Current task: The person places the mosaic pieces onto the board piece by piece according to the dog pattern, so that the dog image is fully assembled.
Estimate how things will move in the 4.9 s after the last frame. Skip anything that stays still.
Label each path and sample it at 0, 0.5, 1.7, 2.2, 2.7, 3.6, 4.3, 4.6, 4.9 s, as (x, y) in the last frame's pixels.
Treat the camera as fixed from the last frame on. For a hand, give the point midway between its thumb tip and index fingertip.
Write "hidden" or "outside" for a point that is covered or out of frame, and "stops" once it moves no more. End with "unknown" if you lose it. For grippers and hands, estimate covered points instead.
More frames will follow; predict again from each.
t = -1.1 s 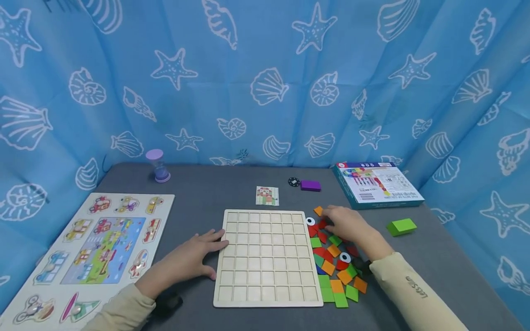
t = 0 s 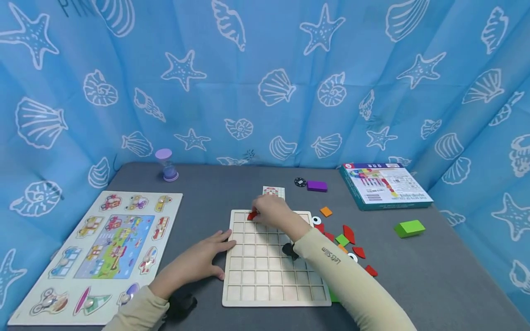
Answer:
orange square tile: (326, 211) (326, 211) (296, 206) (263, 215) stops
red quarter-circle tile: (348, 231) (348, 231) (348, 231) (348, 231) (348, 231) (346, 228) (335, 217) (297, 211) (274, 213)
right hand: (259, 218) (258, 218) (298, 210) (265, 218) (265, 219) (350, 228) (336, 221) (299, 215) (278, 217)

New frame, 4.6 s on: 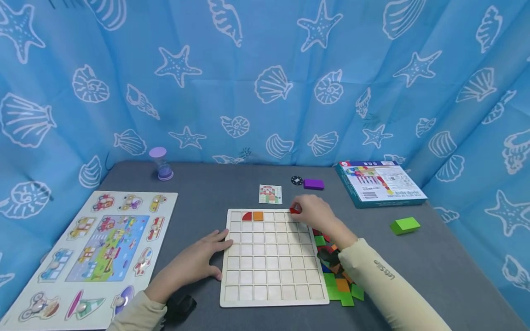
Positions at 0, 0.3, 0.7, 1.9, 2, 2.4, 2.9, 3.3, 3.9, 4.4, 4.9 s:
red quarter-circle tile: (295, 210) (271, 212) (267, 213) stops
red quarter-circle tile: (316, 228) (316, 228) (316, 228) (316, 228) (316, 228) (317, 230) (290, 216) (240, 222) (235, 226) stops
right hand: (296, 214) (275, 216) (270, 218) (319, 230) (319, 232) (322, 233) (296, 220) (248, 224) (241, 227) (302, 224) (323, 244)

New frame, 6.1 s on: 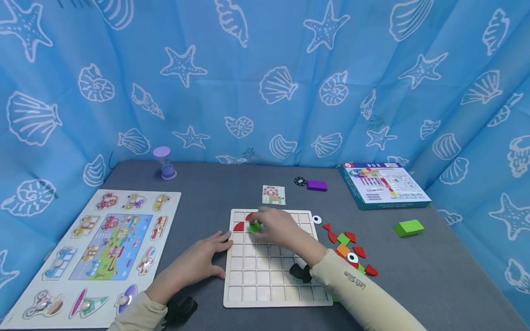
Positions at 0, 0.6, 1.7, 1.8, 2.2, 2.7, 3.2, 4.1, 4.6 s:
green square tile: (256, 227) (238, 236) stops
red quarter-circle tile: (332, 237) (332, 237) (332, 237) (332, 237) (329, 238) (314, 232) (244, 246) (237, 248) (236, 249)
right hand: (257, 230) (241, 238) (336, 239) (336, 240) (332, 241) (313, 235) (246, 248) (240, 248) (248, 246)

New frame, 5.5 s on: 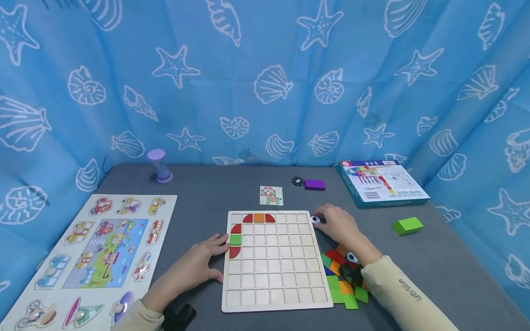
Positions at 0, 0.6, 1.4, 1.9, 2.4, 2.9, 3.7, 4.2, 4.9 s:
white eye tile: (316, 220) (292, 216) (247, 228) stops
red triangle tile: (325, 227) (325, 227) (325, 227) (325, 227) (325, 227) (325, 226) (264, 225) (260, 229) (260, 230)
right hand: (319, 222) (292, 219) (250, 230) (287, 222) (333, 228) (330, 228) (269, 228) (264, 231) (352, 250)

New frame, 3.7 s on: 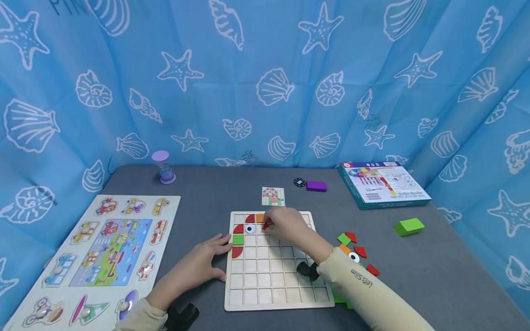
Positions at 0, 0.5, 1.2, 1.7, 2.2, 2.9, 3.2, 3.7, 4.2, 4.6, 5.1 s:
white eye tile: (354, 257) (354, 257) (354, 257) (353, 257) (340, 242) (274, 226) stops
right hand: (272, 228) (266, 231) (354, 250) (356, 259) (341, 245) (278, 229) (275, 230) (330, 227) (356, 237) stops

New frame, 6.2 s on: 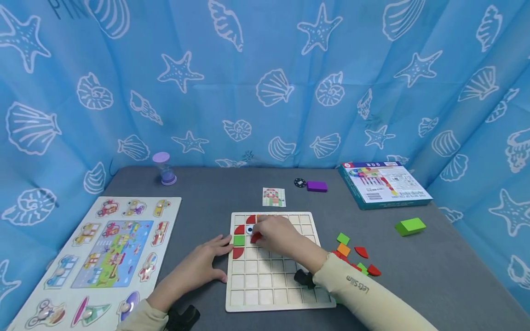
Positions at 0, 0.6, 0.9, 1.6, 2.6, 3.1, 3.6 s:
red quarter-circle tile: (361, 252) (361, 252) (361, 252) (361, 251) (281, 243) (254, 249) (251, 250)
right hand: (260, 241) (258, 240) (302, 233) (365, 255) (286, 248) (258, 251) (254, 252)

